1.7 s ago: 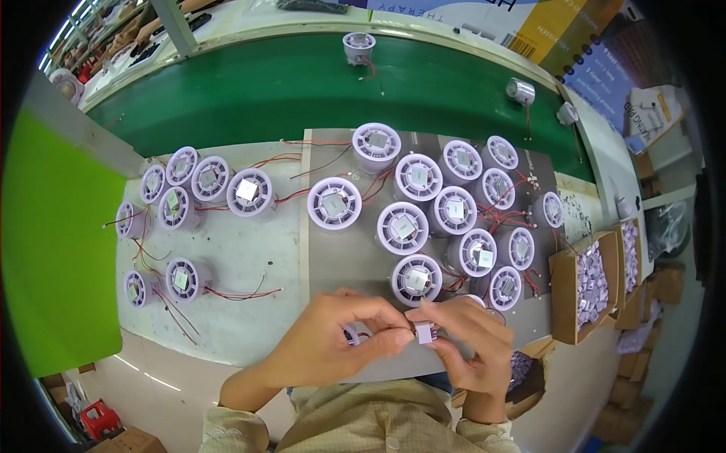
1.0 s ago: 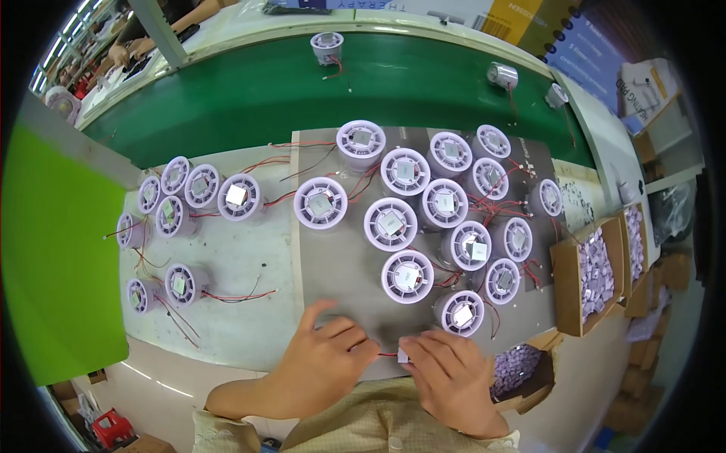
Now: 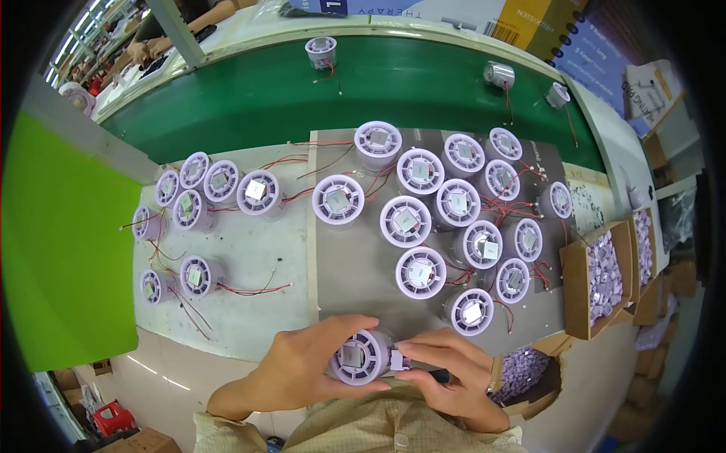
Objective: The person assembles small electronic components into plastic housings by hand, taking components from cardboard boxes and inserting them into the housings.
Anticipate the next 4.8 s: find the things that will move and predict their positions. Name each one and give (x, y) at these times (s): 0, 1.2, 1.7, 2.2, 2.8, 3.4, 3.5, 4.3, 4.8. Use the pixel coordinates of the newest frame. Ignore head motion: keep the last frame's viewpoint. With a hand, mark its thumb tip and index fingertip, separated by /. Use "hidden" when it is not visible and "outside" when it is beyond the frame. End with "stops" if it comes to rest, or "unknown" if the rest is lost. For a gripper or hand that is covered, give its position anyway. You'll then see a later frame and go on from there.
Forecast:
round lilac housing with wires: (358, 357) (372, 369) (412, 350) (413, 362) (418, 313) (202, 89) (195, 96) (197, 120) hidden
round lilac housing with wires: (321, 52) (321, 52) (321, 52) (321, 52) (321, 52) (321, 52) (321, 52) (321, 52) (293, 46)
small lilac plastic component: (398, 360) (412, 374) (472, 350) (469, 374) (478, 311) (226, 75) (216, 83) hidden hidden
left hand: (381, 386)/(374, 323) (401, 394)/(396, 332) (432, 361)/(425, 298) (438, 371)/(439, 301) (446, 329)/(440, 239) (215, 100)/(206, 75) (208, 102)/(200, 81) (217, 101)/(210, 65) (210, 85)/(220, 63)
right hand: (397, 372)/(406, 347) (420, 369)/(409, 360) (452, 339)/(447, 334) (440, 350)/(454, 331) (464, 304)/(480, 255) (605, 262)/(615, 234) (622, 264)/(632, 244) (629, 276)/(634, 270) (590, 285)/(598, 274)

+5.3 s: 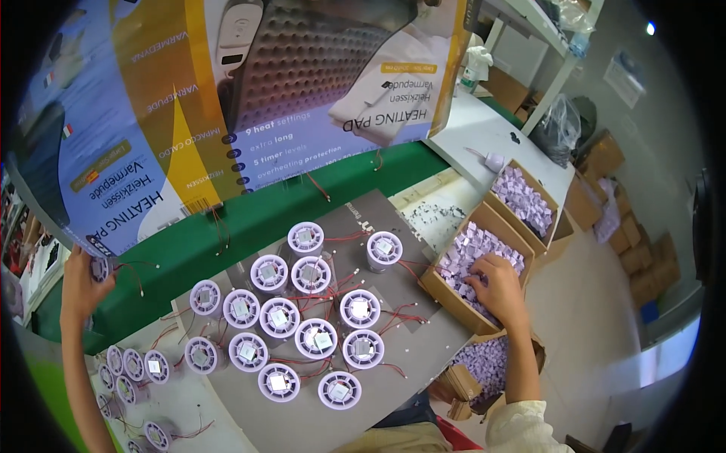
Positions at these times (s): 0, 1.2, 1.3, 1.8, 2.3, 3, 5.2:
round lilac housing with wires: (99, 270) hidden hidden hidden hidden hidden (249, 446)
small lilac plastic component: hidden (308, 426) (301, 438) (264, 425) (243, 422) (243, 430) (260, 440)
left hand: (104, 272)/(96, 247) (278, 435)/(281, 422) (281, 431)/(286, 425) (270, 419)/(274, 412) (264, 424)/(267, 420) (262, 426)/(271, 427) outside/(244, 427)
right hand: (471, 280)/(476, 271) (348, 414)/(331, 390) (339, 421)/(322, 403) (299, 411)/(288, 394) (278, 417)/(267, 393) (289, 424)/(269, 408) (296, 442)/(278, 429)

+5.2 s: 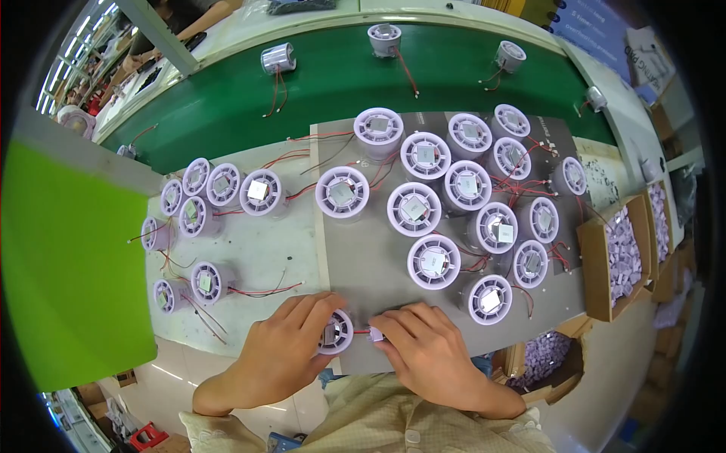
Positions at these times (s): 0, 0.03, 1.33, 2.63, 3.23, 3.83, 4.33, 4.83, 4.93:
round lilac housing with wires: (332, 332) (333, 332) (192, 210) (147, 135) stops
round lilac housing with wires: (278, 58) (278, 58) (278, 58) hidden (208, 88) (325, 326) hidden hidden hidden
small lilac plastic component: (377, 333) (376, 333) (230, 194) hidden hidden (150, 129) stops
small lilac plastic component: hidden hidden hidden hidden (628, 254) (528, 295) (479, 321) (455, 325) (450, 323)
left hand: (333, 357)/(340, 305) (334, 356)/(339, 304) (233, 238)/(192, 167) (229, 91)/(237, 84) (208, 109)/(196, 77) (322, 349)/(304, 313) (376, 335)/(383, 322) (410, 343)/(413, 331) (408, 341)/(410, 330)
right hand: (386, 344)/(378, 321) (385, 345)/(377, 321) (509, 316)/(530, 277) (615, 270)/(620, 260) (624, 259)/(630, 244) (528, 318)/(536, 260) (475, 338)/(484, 299) (453, 337)/(459, 306) (448, 337)/(454, 306)

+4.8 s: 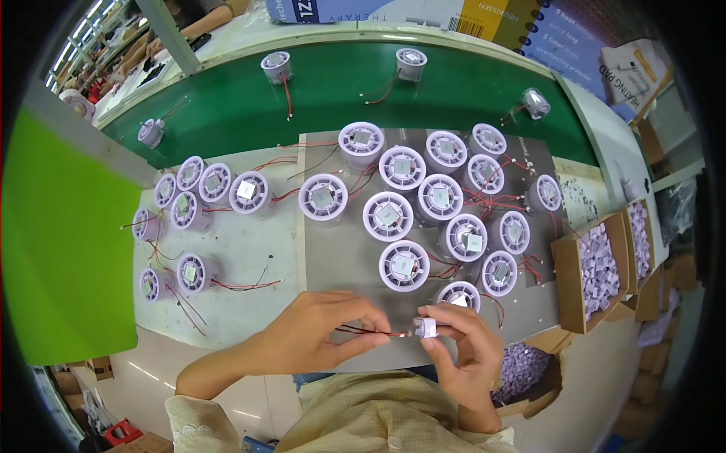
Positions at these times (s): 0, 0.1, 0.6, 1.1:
small lilac plastic component: (425, 327) (420, 326) (410, 327) (406, 324)
left hand: (381, 341)/(384, 330) (380, 339)/(381, 329) (377, 327)/(375, 316) (375, 330)/(376, 326)
right hand: (424, 339)/(430, 309) (419, 339)/(425, 309) (414, 332)/(413, 314) (401, 333)/(408, 304)

